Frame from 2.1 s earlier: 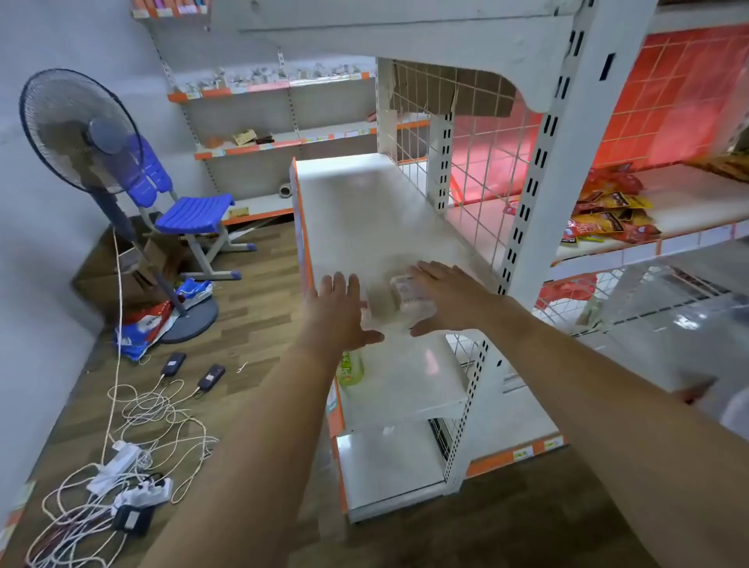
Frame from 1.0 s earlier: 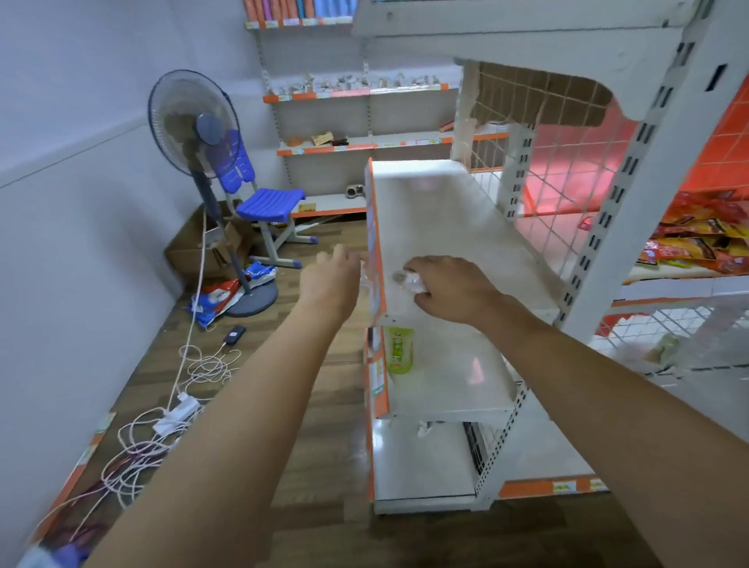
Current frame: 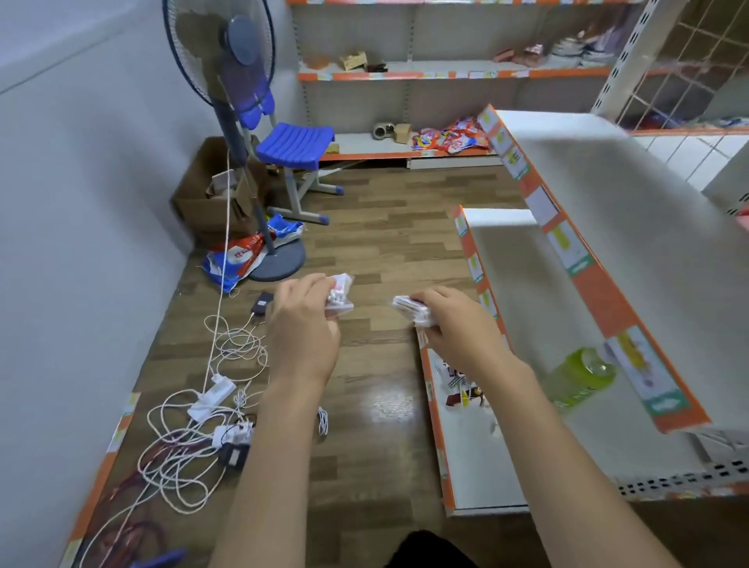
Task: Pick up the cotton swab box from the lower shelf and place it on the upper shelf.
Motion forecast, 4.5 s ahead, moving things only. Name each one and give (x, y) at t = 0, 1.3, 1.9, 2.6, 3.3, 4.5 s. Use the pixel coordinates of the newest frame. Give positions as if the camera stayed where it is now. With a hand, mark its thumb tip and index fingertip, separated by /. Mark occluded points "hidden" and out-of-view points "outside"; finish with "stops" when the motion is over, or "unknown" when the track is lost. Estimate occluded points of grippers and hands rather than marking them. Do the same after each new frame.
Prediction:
cotton swab bag with pink-marked label: (338, 293) (357, 96) (378, 56) (374, 18) outside outside
clear bag of cotton swabs: (413, 309) (381, 96) (403, 55) (399, 17) outside outside
left hand: (315, 317)/(327, 278) (348, 103)/(354, 91) (369, 64)/(374, 53) (370, 23)/(372, 14) outside outside
right hand: (434, 317)/(412, 293) (390, 99)/(383, 92) (410, 61)/(405, 51) (404, 21)/(400, 13) outside outside

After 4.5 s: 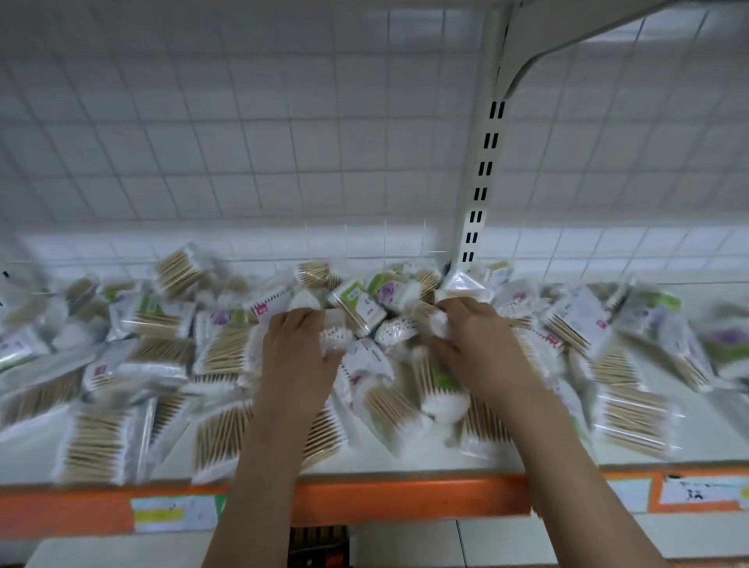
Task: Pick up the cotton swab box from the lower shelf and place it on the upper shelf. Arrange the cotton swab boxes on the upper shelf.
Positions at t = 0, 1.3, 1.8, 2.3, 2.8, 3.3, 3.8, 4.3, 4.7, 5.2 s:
left hand: (340, 349)/(321, 316) outside/(717, 377) outside outside outside outside outside outside outside outside
right hand: (432, 339)/(435, 301) outside outside outside outside outside outside outside outside outside

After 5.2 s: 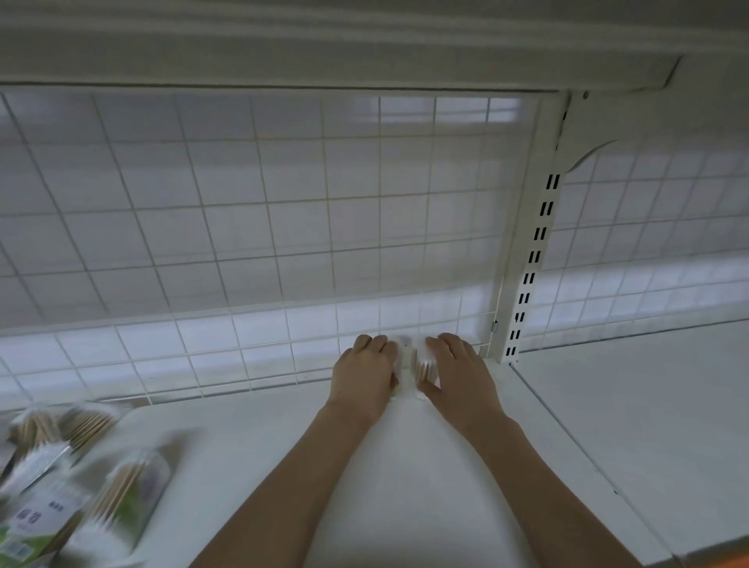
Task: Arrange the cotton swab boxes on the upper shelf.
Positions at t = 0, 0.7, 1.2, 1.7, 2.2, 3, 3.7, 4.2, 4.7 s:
heart-shaped cotton swab box: (400, 365) (390, 367) (385, 361) stops
heart-shaped cotton swab box: (35, 526) (35, 526) (35, 526) (41, 522) (46, 519) (174, 431) (381, 407) (395, 388) (391, 382)
heart-shaped cotton swab box: (121, 502) (121, 502) (121, 502) (121, 502) (124, 503) (258, 431) (451, 400) (435, 387) (430, 384)
left hand: (389, 367)/(392, 349) (388, 380)/(384, 345) (273, 471)/(266, 439) (50, 480)/(47, 447) (46, 508)/(37, 498) (174, 445)/(159, 372) (390, 423)/(364, 369) (406, 402)/(381, 362) (400, 394)/(370, 347)
right hand: (419, 375)/(426, 334) (416, 372)/(425, 327) (307, 464)/(310, 415) (144, 502)/(167, 440) (86, 481)/(159, 437) (252, 443)/(269, 377) (456, 417)/(459, 368) (443, 395)/(443, 351) (432, 395)/(439, 345)

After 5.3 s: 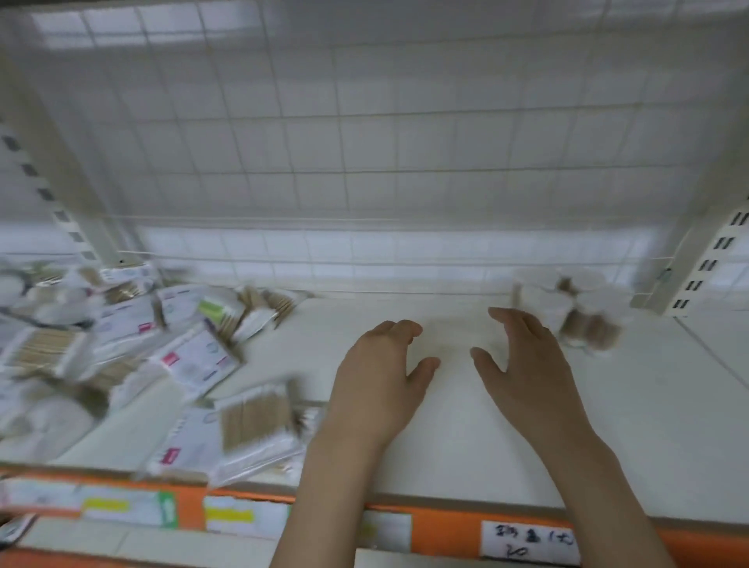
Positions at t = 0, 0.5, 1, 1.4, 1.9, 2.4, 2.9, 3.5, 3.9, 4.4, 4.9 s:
cotton swab bag with pink-marked label: (187, 443) (187, 443) (187, 443) (209, 430) (220, 395) (234, 341) (249, 293) (321, 280) (321, 289) (308, 293) (308, 293)
clear bag of cotton swabs: (254, 425) (254, 425) (254, 425) (264, 416) (277, 404) (295, 357) (309, 320) (362, 305) (354, 305) (320, 304) (313, 301)
flat cotton swab bag with white and pink label: (197, 358) (197, 358) (197, 358) (197, 358) (197, 358) (197, 358) (197, 358) (197, 358) (201, 363) (206, 368) (211, 373)
left hand: (438, 344)/(424, 312) (176, 387)/(181, 352) (216, 435)/(215, 391) (228, 436)/(232, 367) (232, 401)/(222, 331) (227, 346)/(237, 299) (228, 304)/(238, 271) (303, 272)/(312, 253) (302, 277)/(309, 259) (285, 291)/(292, 270) (268, 300)/(276, 305)
right hand: (474, 343)/(487, 301) (270, 375)/(285, 329) (238, 430)/(300, 384) (234, 439)/(281, 420) (248, 418)/(295, 400) (287, 377)/(295, 348) (318, 329)/(328, 281) (375, 293)/(356, 271) (363, 291)/(349, 271) (326, 288)/(313, 271) (325, 297)/(309, 275)

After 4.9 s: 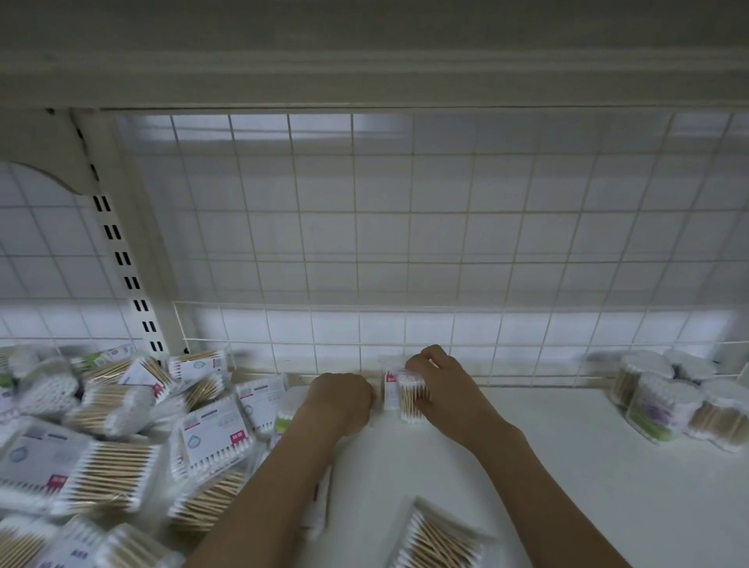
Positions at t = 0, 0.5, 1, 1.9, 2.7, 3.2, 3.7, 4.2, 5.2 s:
clear bag of cotton swabs: (412, 396) (372, 386) (370, 384) (353, 373) (348, 379) (348, 379) (348, 379) (348, 379) hidden
clear bag of cotton swabs: (439, 542) (439, 542) (439, 542) (439, 542) (439, 542) (439, 542) outside (445, 522) (414, 432)
clear bag of cotton swabs: hidden hidden hidden (333, 414) (333, 414) (334, 414) (338, 413) (360, 397) (346, 389)
flat cotton swab bag with white and pink label: (316, 498) (292, 502) (289, 520) stops
left hand: (358, 395)/(361, 400) (336, 392)/(333, 397) (331, 402)/(320, 416) (328, 353)/(336, 342) (327, 396)/(303, 391) (337, 429)/(307, 411) (340, 443)/(320, 404) (339, 404)/(344, 373) (319, 398)/(327, 375)
right hand: (426, 392)/(404, 366) (385, 384)/(368, 358) (387, 374)/(367, 344) (380, 384)/(378, 343) (383, 394)/(383, 366) (387, 498)/(399, 459) (394, 560)/(400, 498) (402, 511)/(409, 456) (420, 427)/(411, 400)

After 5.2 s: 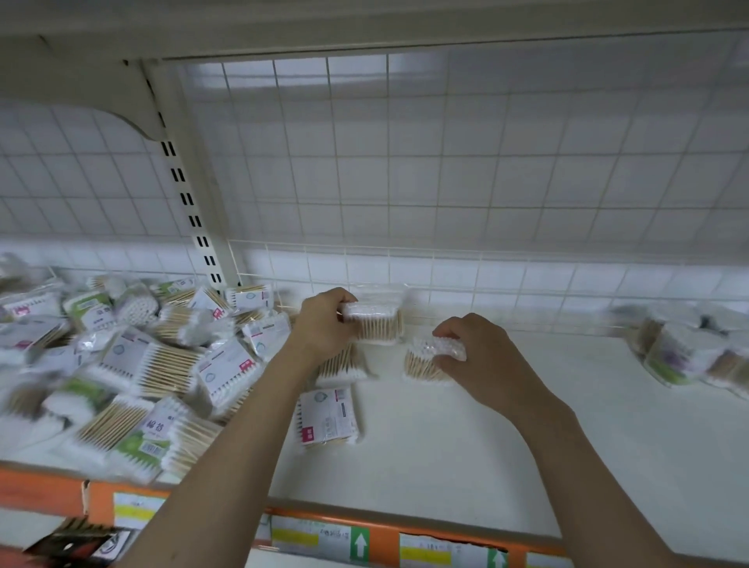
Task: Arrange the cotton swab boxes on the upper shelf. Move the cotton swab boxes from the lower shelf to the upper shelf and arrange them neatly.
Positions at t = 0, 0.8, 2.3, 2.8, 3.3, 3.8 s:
clear bag of cotton swabs: (431, 357) (397, 338) (371, 331) (366, 336) (364, 334) (364, 330)
left hand: (350, 326)/(357, 307) (362, 321)/(364, 300) (336, 338)/(322, 346) (340, 323)/(348, 301) (326, 323)/(327, 305) (316, 335)/(311, 340)
right hand: (436, 352)/(430, 330) (405, 330)/(401, 309) (391, 326)/(370, 300) (388, 329)/(362, 310) (379, 328)/(368, 302) (380, 323)/(364, 304)

